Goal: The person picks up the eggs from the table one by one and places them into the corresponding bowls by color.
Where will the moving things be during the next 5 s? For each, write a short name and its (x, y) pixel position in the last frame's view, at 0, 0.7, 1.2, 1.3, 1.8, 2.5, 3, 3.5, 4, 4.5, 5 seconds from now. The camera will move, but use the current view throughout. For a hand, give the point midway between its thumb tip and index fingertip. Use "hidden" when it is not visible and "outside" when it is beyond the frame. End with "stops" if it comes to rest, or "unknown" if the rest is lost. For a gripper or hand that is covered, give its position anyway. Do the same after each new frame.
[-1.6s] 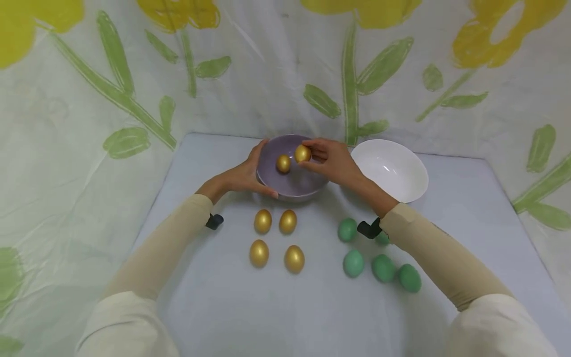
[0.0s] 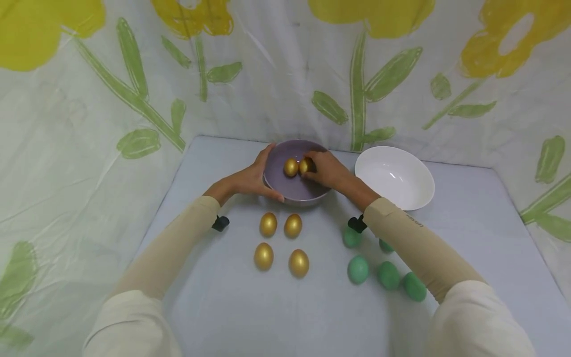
golden egg: (299, 263) (299, 263) (299, 263) (299, 263) (299, 263) (319, 213) (326, 168) (318, 168) stops
right hand: (300, 165) (306, 169) (304, 241) (302, 250) (295, 263) (317, 215) (321, 168) (313, 170) (313, 171) (310, 172) (309, 168)

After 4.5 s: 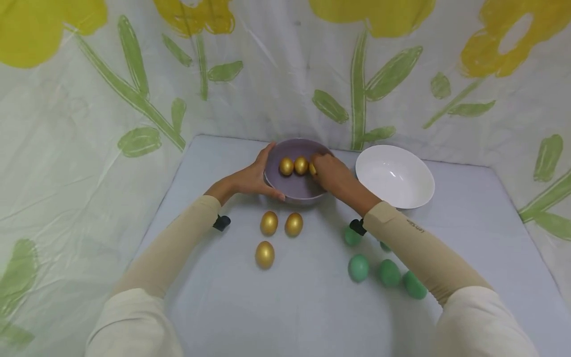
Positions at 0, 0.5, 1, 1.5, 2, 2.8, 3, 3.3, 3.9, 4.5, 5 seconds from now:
golden egg: (265, 255) (265, 255) (265, 255) (265, 255) (265, 255) (265, 255) (267, 249) (285, 212) (292, 176) (289, 182) (289, 184)
right hand: (310, 170) (309, 167) (287, 175) (272, 217) (267, 246) (261, 257) (264, 251) (283, 214) (286, 177) (284, 185) (282, 184)

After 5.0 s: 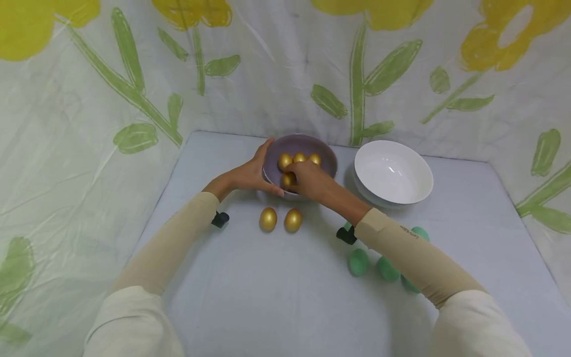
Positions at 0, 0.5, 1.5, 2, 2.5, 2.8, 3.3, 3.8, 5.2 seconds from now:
golden egg: (293, 220) (293, 220) (293, 220) (293, 220) (293, 220) (294, 221) (294, 222) (300, 206) (307, 178)
right hand: (281, 180) (285, 179) (290, 169) (294, 197) (293, 217) (290, 219) (288, 222) (295, 209) (306, 175)

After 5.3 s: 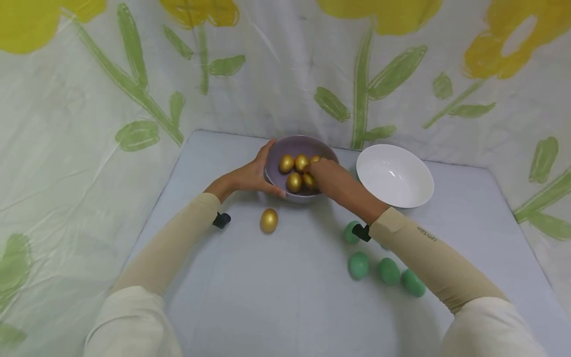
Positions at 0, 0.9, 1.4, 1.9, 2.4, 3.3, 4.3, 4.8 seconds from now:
golden egg: (269, 220) (269, 220) (269, 220) (269, 220) (269, 221) (292, 205) (320, 175) (315, 179)
right hand: (307, 175) (305, 179) (279, 170) (264, 213) (265, 220) (290, 206) (313, 176) (311, 183)

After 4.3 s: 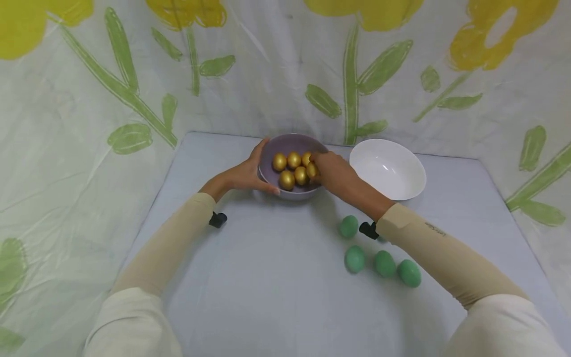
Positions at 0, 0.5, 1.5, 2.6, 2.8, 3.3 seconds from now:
right hand: (307, 173) (305, 180) (302, 173) (407, 164) (418, 168) (411, 176)

